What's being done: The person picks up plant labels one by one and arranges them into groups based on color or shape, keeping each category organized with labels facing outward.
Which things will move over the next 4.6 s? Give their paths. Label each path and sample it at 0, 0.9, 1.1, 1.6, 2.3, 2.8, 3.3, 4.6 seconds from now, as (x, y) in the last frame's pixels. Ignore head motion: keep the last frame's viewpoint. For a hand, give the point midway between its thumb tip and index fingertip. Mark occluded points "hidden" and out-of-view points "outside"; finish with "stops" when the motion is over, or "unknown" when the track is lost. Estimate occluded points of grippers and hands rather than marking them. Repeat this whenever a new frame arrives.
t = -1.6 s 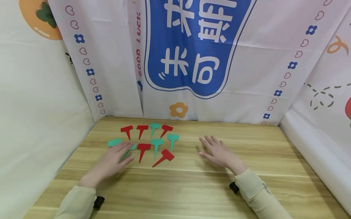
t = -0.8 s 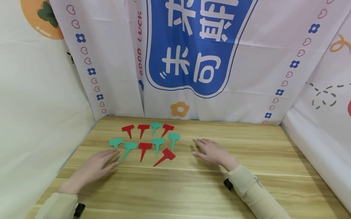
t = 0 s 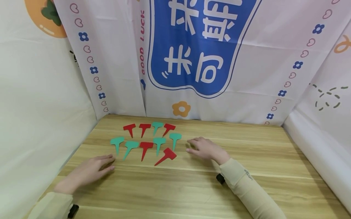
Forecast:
right hand: (182, 145) (177, 146) (176, 146) (175, 144) (174, 142) (172, 143) (172, 142) (175, 138)

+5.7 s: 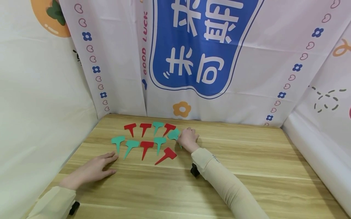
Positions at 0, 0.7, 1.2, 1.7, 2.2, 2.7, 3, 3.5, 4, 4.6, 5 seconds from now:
green T-shaped plant label: (175, 136) (175, 135) (174, 136) (173, 136) (175, 135) (179, 134) (185, 134) (196, 133) (204, 133) (214, 135) (219, 136)
right hand: (174, 141) (174, 141) (173, 141) (172, 140) (174, 139) (179, 139) (184, 138) (194, 137) (203, 138) (212, 139) (221, 142)

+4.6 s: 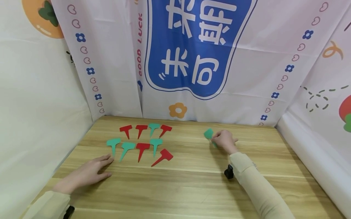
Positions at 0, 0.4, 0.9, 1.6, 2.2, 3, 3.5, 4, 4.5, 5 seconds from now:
green T-shaped plant label: (210, 136) (215, 137) (222, 139) (230, 140) (235, 141) (241, 143) (246, 145) stops
right hand: (208, 140) (217, 142) (221, 142) (229, 144) (233, 145) (240, 147) (245, 150) (250, 150) stops

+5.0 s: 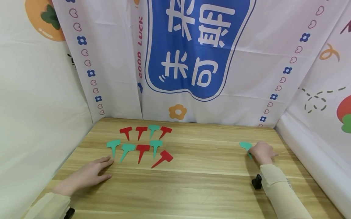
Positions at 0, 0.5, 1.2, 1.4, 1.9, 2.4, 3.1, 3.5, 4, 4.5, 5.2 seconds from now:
right hand: (250, 151) (247, 152) (242, 146) (242, 146) (241, 146) stops

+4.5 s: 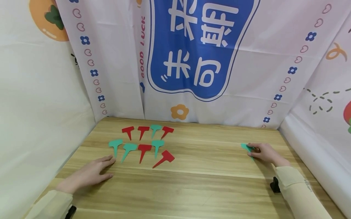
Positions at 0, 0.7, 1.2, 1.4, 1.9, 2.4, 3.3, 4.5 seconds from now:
left hand: (110, 166) (111, 165) (109, 159) (109, 158) (111, 152) (112, 151) (110, 150) (108, 149)

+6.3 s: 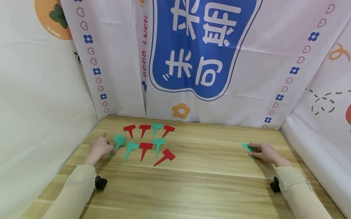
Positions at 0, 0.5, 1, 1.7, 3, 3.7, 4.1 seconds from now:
green T-shaped plant label: (120, 142) (128, 144) (140, 143) (164, 143) (199, 142) (212, 145) (220, 145)
left hand: (110, 151) (118, 150) (130, 151) (156, 151) (190, 150) (202, 150) (207, 149)

